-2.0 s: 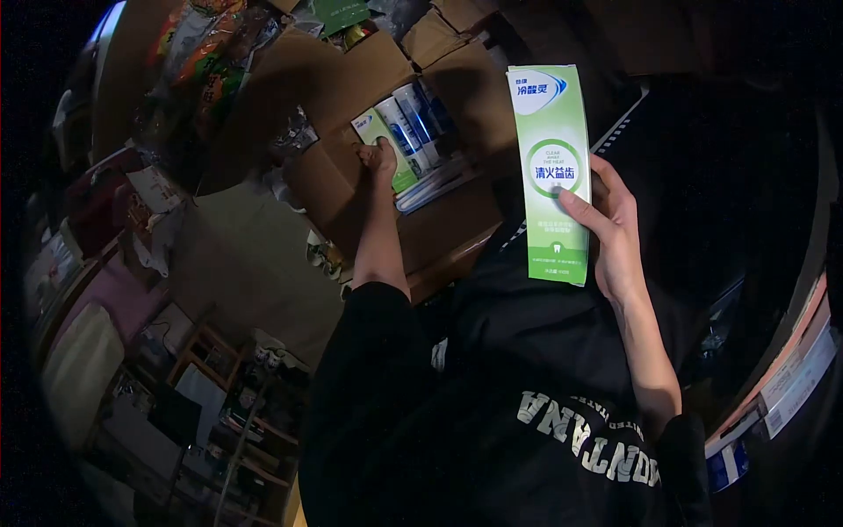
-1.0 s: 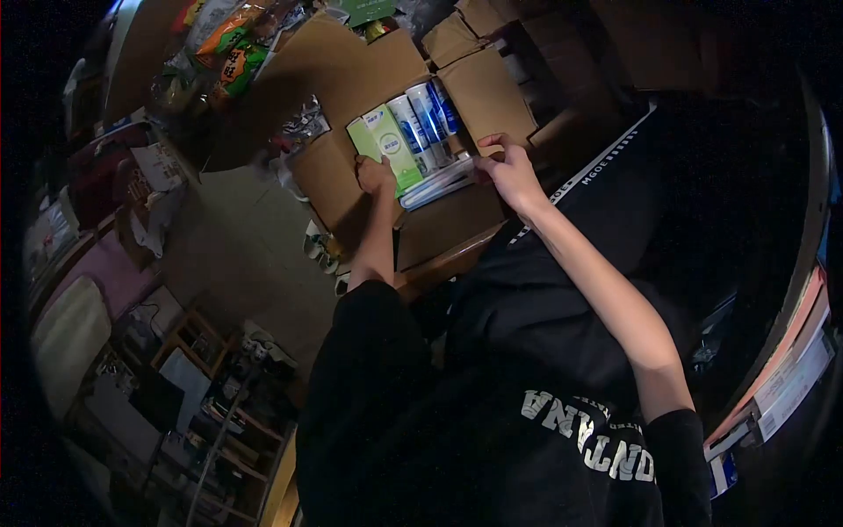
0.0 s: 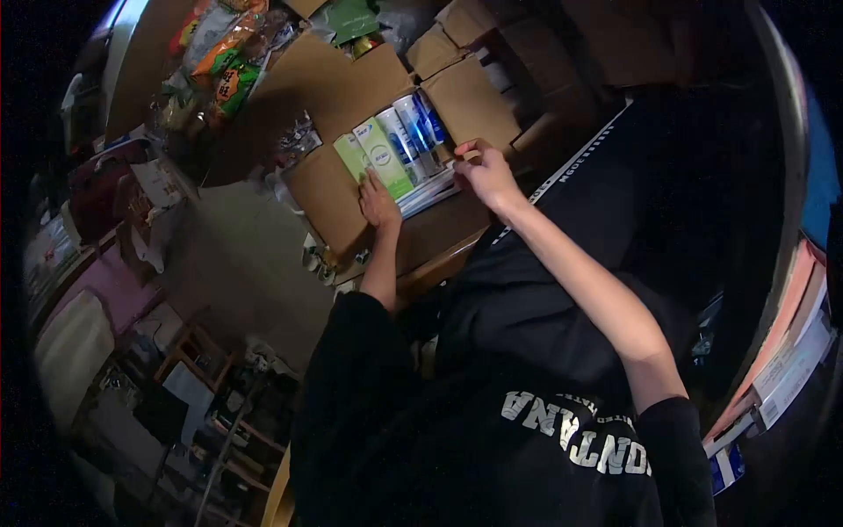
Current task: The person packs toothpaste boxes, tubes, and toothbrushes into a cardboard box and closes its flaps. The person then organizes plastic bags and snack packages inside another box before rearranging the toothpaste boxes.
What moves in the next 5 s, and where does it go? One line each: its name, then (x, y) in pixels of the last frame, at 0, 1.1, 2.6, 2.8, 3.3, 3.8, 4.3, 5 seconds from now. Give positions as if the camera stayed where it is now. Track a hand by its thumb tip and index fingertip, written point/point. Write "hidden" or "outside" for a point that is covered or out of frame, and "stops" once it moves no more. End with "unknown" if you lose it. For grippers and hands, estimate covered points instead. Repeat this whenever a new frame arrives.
blue toothpaste box: hidden (713, 5) (375, 160) (377, 158) (368, 148) (373, 162) stops
right hand: (456, 162)/(456, 151) (510, 142)/(503, 134) (500, 149)/(493, 141) (500, 149)/(493, 141) (495, 149)/(489, 141) (515, 145)/(506, 136) (513, 133)/(504, 126) (516, 144)/(509, 136)

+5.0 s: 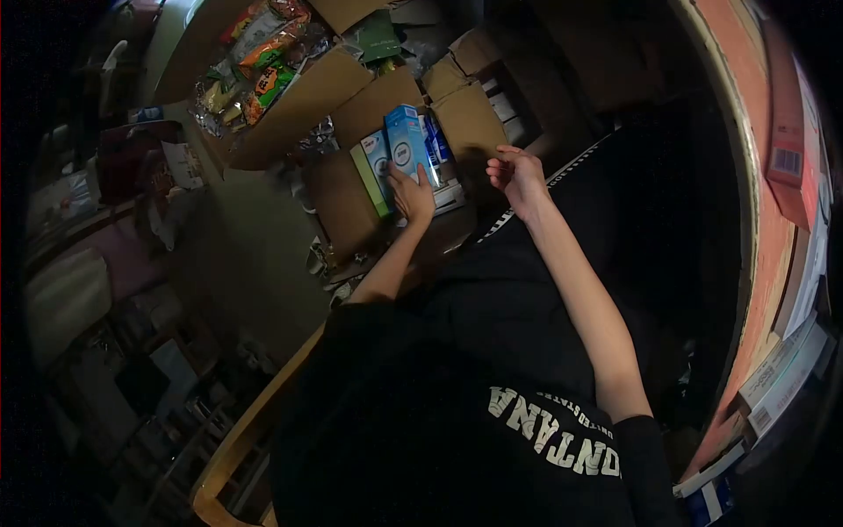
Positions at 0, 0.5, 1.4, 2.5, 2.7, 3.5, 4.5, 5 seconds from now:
pink toothpaste box: (788, 132) (788, 132) (788, 132) (429, 154) (426, 150) (434, 140) (436, 149) (436, 149)
right hand: (503, 154)/(498, 149) (497, 156)/(493, 151) (515, 147)/(510, 140) (510, 154)/(508, 146) (508, 155)/(505, 147) (490, 156)/(486, 151) (508, 153)/(504, 144) (385, 366)/(381, 358)

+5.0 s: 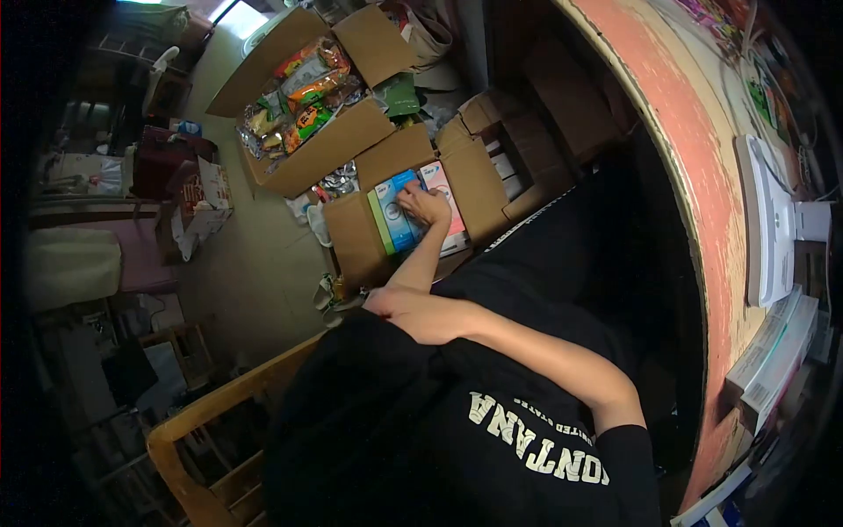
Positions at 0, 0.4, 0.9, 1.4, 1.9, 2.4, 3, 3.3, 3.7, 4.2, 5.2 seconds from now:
left hand: (428, 191)/(415, 184) (519, 159)/(515, 155) (514, 175)/(513, 175) (505, 214)/(507, 206) (502, 212)/(510, 200) (500, 210)/(508, 203) (500, 215)/(508, 205) (499, 215)/(508, 204) (394, 208)/(384, 198) (354, 249)/(352, 253) (384, 249)/(384, 253)
right hand: (369, 333)/(366, 331) (320, 444)/(367, 382) (333, 422)/(372, 361) (328, 357)/(368, 310) (312, 335)/(361, 298) (312, 348)/(357, 306) (318, 368)/(356, 327) (323, 370)/(350, 327) (438, 178)/(433, 190) (483, 206)/(499, 197) (475, 196)/(488, 170)

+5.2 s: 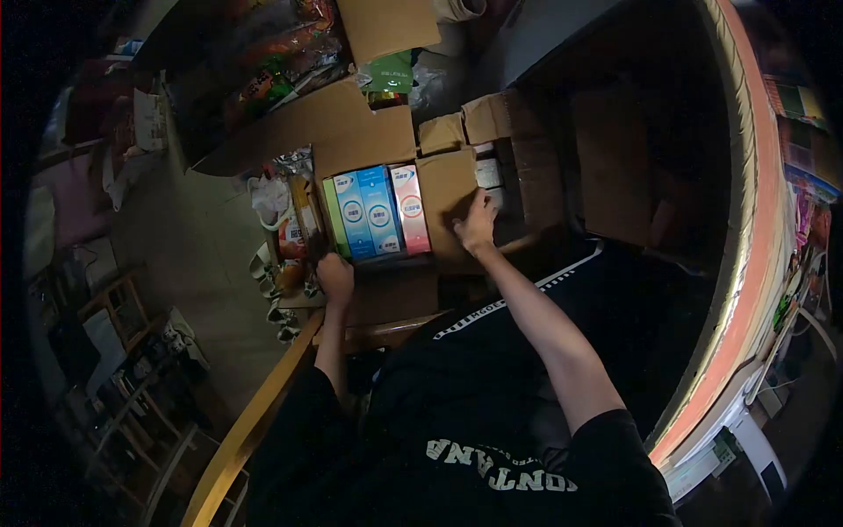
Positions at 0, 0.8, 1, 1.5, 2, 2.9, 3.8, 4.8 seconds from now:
cardboard box with blue-printed tape: (382, 220) (383, 232) (388, 231) (390, 227) (387, 234) (377, 236) stops
left hand: (339, 261)/(338, 266) (341, 264)/(336, 258) (352, 244)/(344, 248) (350, 151)/(338, 141) (339, 190)/(339, 175) (329, 220)/(313, 190) (346, 290)/(347, 283) (322, 283)/(330, 302)
right hand: (456, 225)/(478, 197) (440, 253)/(443, 250) (454, 238)/(457, 233) (451, 240)/(456, 232) (448, 232)/(455, 226) (449, 244)/(456, 241) (448, 234)/(457, 228) (449, 239)/(453, 237)

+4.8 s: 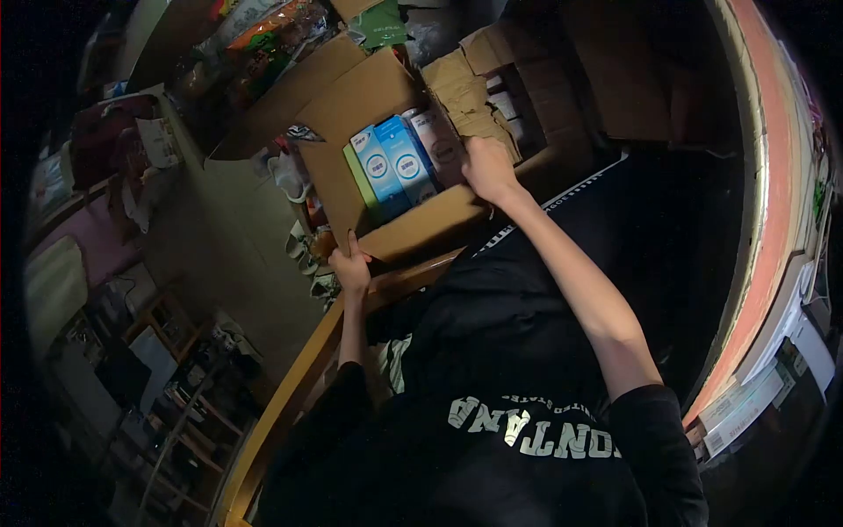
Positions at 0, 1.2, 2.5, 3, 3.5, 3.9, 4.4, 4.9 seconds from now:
cardboard box with blue-printed tape: (398, 171) (410, 197) outside (665, 492) (719, 430) (745, 394) (703, 437) (680, 454)
left hand: (351, 231)/(363, 251) (281, 279)/(273, 262) outside outside (585, 375)/(616, 319) (615, 379)/(665, 320) (669, 441)/(681, 422) (667, 436)/(682, 407)
right hand: (468, 160)/(473, 158) (498, 322)/(499, 324) unknown

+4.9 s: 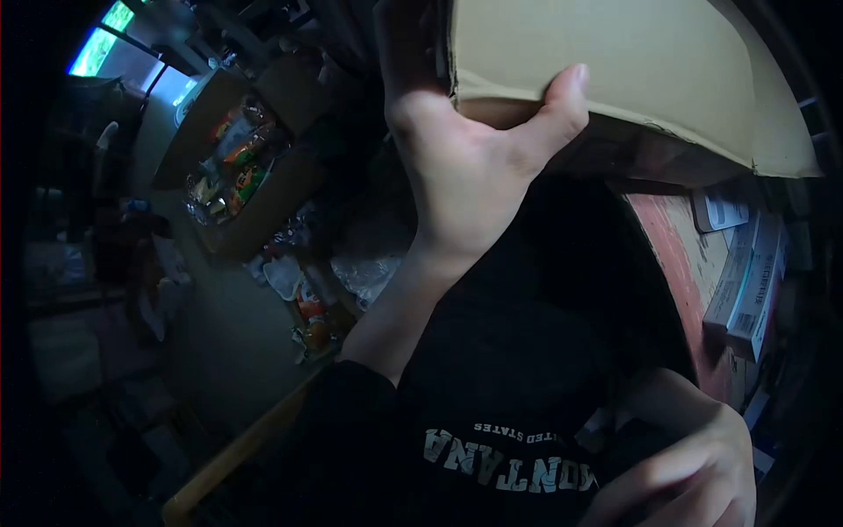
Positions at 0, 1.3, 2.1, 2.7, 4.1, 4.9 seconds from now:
cardboard box with blue-printed tape: (613, 86) (308, 104) (726, 7) hidden outside hidden
left hand: (580, 93)/(515, 42) (361, 222)/(357, 221) (590, 115)/(513, 65) (614, 3)/outside (668, 108)/outside (634, 140)/(641, 11)
right hand: (644, 466)/(622, 458) (250, 320)/(288, 349) unknown

